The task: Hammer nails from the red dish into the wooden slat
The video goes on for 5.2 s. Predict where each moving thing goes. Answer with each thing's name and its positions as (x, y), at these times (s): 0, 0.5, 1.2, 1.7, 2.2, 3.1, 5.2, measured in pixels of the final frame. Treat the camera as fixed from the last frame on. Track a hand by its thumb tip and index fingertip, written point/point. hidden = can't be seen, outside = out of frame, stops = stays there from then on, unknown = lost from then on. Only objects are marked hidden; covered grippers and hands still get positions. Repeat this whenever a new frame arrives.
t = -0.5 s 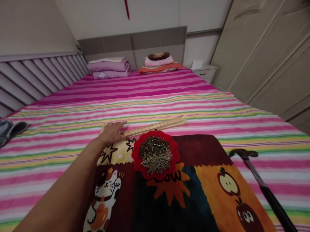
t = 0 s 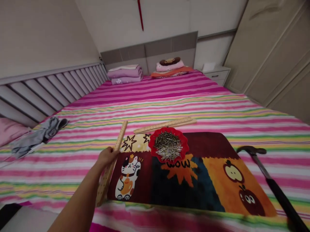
claw hammer with black grip: (269, 179) (269, 179) (269, 179) (269, 179) (269, 179) (269, 179) (280, 182)
perforated wooden slat: (113, 159) outside outside (182, 219) (173, 221) outside outside
left hand: (119, 148)/(115, 152) (53, 212)/(77, 209) outside outside unknown

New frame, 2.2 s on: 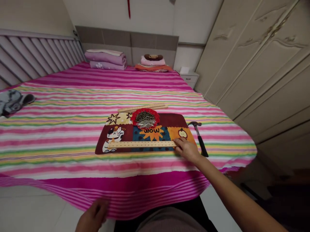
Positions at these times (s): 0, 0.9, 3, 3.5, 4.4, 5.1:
claw hammer with black grip: (200, 137) (200, 137) (203, 137) (218, 158) (206, 159) (207, 157)
perforated wooden slat: (144, 144) (151, 140) (168, 134) stops
right hand: (177, 146)/(173, 141) (173, 146)/(170, 141) (208, 135)/(206, 134) (228, 150)/(227, 153) (219, 152)/(213, 143) (217, 149)/(211, 141)

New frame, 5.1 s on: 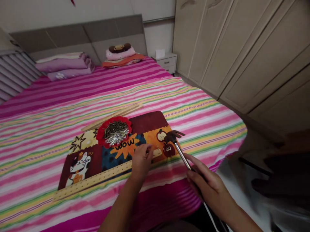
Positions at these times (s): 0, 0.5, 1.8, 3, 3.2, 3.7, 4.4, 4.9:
claw hammer with black grip: (188, 166) (194, 170) (199, 176) (176, 173) (172, 173) (196, 168) (197, 167) (198, 171)
small metal nail: hidden hidden hidden hidden hidden hidden (117, 131) (118, 138)
left hand: (149, 148)/(151, 146) (123, 135)/(125, 137) (154, 149)/(149, 149) (152, 152)/(153, 154) (152, 153)/(152, 155) (124, 141)/(125, 139) (117, 130)/(117, 131) (120, 137)/(115, 133)
right hand: (189, 169)/(183, 154) (194, 171)/(188, 158) (198, 175)/(192, 162) (178, 178)/(168, 159) (174, 178)/(163, 160) (195, 168)/(192, 155) (198, 170)/(195, 158) (198, 172)/(194, 159)

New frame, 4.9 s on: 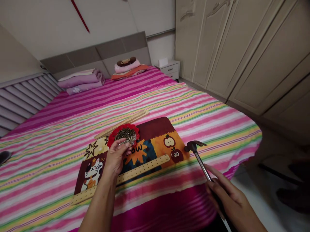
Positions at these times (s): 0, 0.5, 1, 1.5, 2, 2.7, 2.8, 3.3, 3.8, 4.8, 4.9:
claw hammer with black grip: (208, 177) (208, 178) (209, 179) (208, 181) (184, 182) (190, 177) (196, 178) (201, 176) (202, 178) (203, 184) (203, 185)
small metal nail: (129, 144) (144, 156) (155, 157) (158, 159) (156, 161) hidden hidden hidden hidden hidden hidden
small metal nail: hidden hidden hidden hidden hidden hidden hidden hidden (125, 139) (148, 161) (149, 162)
left hand: (130, 143)/(126, 140) (146, 155)/(143, 154) (158, 157)/(154, 157) (157, 159)/(156, 159) (156, 160)/(157, 161) (154, 161)/(155, 161) (149, 159)/(151, 156) (130, 141)/(132, 141) (124, 140)/(125, 141) (149, 161)/(146, 160) (150, 161)/(147, 160)
right hand: (208, 178)/(203, 165) (208, 178)/(204, 166) (208, 179)/(203, 167) (207, 180)/(201, 167) (185, 185)/(176, 169) (191, 180)/(185, 164) (195, 180)/(189, 164) (202, 180)/(197, 165) (202, 180)/(196, 166) (203, 185)/(195, 170) (203, 185)/(196, 171)

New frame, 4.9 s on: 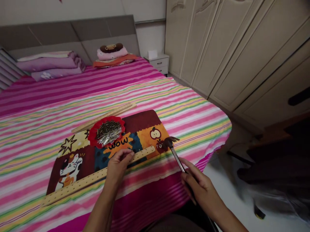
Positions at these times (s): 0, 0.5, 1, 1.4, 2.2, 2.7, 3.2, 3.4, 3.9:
claw hammer with black grip: (183, 169) (183, 169) (180, 171) (154, 171) (171, 167) (177, 167) (180, 172) (179, 175) (179, 177)
small metal nail: hidden hidden hidden hidden hidden hidden (96, 135) (110, 149) (128, 156)
left hand: (134, 152)/(131, 152) (137, 152)/(134, 152) (137, 153)/(136, 154) (135, 154)/(135, 155) (116, 148)/(118, 146) (107, 134)/(106, 136) (98, 135)/(96, 135) (110, 148)/(108, 147) (131, 154)/(127, 155)
right hand: (182, 170)/(177, 158) (182, 170)/(177, 159) (179, 173)/(174, 159) (156, 176)/(147, 161) (174, 173)/(168, 156) (178, 171)/(173, 155) (179, 176)/(175, 160) (179, 176)/(174, 162) (178, 178)/(173, 163)

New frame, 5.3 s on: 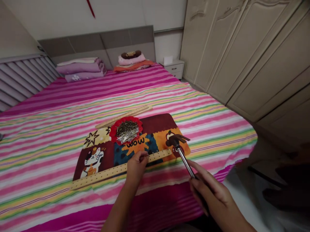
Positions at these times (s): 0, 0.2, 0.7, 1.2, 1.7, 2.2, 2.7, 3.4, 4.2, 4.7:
claw hammer with black grip: (191, 173) (199, 174) (199, 175) (199, 177) (198, 180) (198, 181) (194, 181) (163, 176) (214, 177) (210, 172)
perforated wooden slat: (122, 169) (122, 169) (122, 169) (122, 169) (122, 169) (122, 169) (122, 169) (122, 169) (127, 163) (137, 159)
small metal nail: hidden hidden hidden (127, 140) (137, 157) (144, 156) (145, 157) (143, 158) hidden hidden
left hand: (146, 155)/(146, 154) (131, 142)/(132, 141) (128, 134)/(128, 136) (129, 140)/(126, 138) (140, 157)/(136, 156) (146, 155)/(144, 155) (146, 157)/(146, 157) (144, 158)/(145, 160) (139, 162)/(141, 156) (129, 134)/(131, 133)
right hand: (193, 176)/(186, 161) (200, 176)/(194, 162) (201, 176)/(194, 162) (200, 179)/(193, 165) (198, 181)/(191, 166) (197, 181)/(191, 167) (194, 183)/(185, 167) (165, 180)/(156, 163) (217, 179)/(210, 162) (210, 175)/(208, 161)

